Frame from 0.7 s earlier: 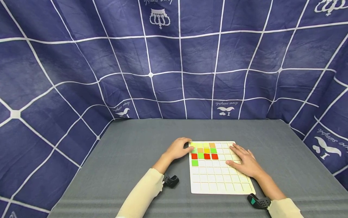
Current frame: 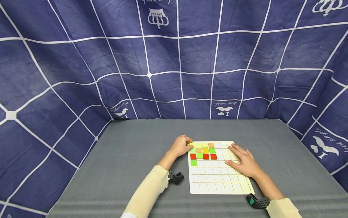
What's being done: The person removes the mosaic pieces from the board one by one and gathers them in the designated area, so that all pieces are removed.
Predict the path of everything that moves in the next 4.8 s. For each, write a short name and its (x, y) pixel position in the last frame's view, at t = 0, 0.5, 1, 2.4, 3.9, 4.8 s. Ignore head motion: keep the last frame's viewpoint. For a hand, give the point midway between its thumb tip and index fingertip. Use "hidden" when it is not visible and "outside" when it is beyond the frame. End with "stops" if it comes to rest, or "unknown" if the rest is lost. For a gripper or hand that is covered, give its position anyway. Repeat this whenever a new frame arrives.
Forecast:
yellow mosaic tile: (192, 145) (192, 145) (193, 145) (183, 146) stops
left hand: (192, 146) (191, 147) (190, 144) (181, 144) (184, 142) (195, 144)

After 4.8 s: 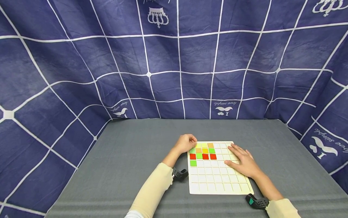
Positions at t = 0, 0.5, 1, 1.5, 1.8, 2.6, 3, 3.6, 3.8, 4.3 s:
yellow mosaic tile: (198, 145) (199, 146) (199, 146) (199, 145) (197, 144) (190, 143) (186, 144) (180, 143) (179, 144) (175, 146)
left hand: (195, 144) (198, 145) (197, 144) (197, 143) (196, 142) (188, 141) (185, 142) (178, 142) (177, 142) (173, 145)

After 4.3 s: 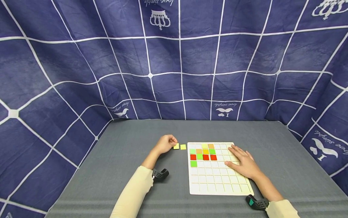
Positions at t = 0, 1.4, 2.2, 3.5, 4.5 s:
left hand: (174, 145) (174, 144) (186, 143) (202, 145) (204, 147)

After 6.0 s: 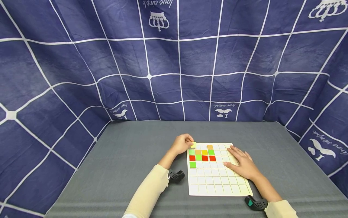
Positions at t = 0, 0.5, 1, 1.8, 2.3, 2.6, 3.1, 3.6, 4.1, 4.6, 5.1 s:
yellow mosaic tile: (193, 145) (187, 145) (180, 143) (170, 145) (167, 147) stops
left hand: (191, 144) (185, 143) (177, 143) (167, 145) (164, 147) (163, 148) (163, 147) (165, 145) (172, 144) (178, 143) (188, 144)

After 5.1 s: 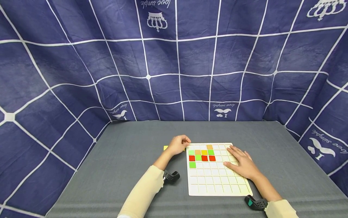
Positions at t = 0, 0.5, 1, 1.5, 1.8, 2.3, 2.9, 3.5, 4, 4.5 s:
light orange mosaic tile: (209, 147) (209, 147) (209, 147) (209, 147) (209, 147) (210, 147) (210, 146) (209, 146) (203, 147) (194, 146)
left hand: (188, 145) (193, 146) (200, 145) (205, 146) (208, 148) (210, 148) (210, 148) (208, 147) (202, 147) (194, 146)

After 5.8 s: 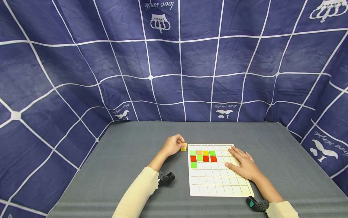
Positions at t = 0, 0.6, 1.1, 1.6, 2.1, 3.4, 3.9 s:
light orange mosaic tile: (184, 145) (174, 144) (168, 144) (163, 144) (160, 148) (159, 148) hidden
left hand: (182, 146) (171, 144) (166, 144) (159, 144) (156, 148) (157, 148) (163, 147)

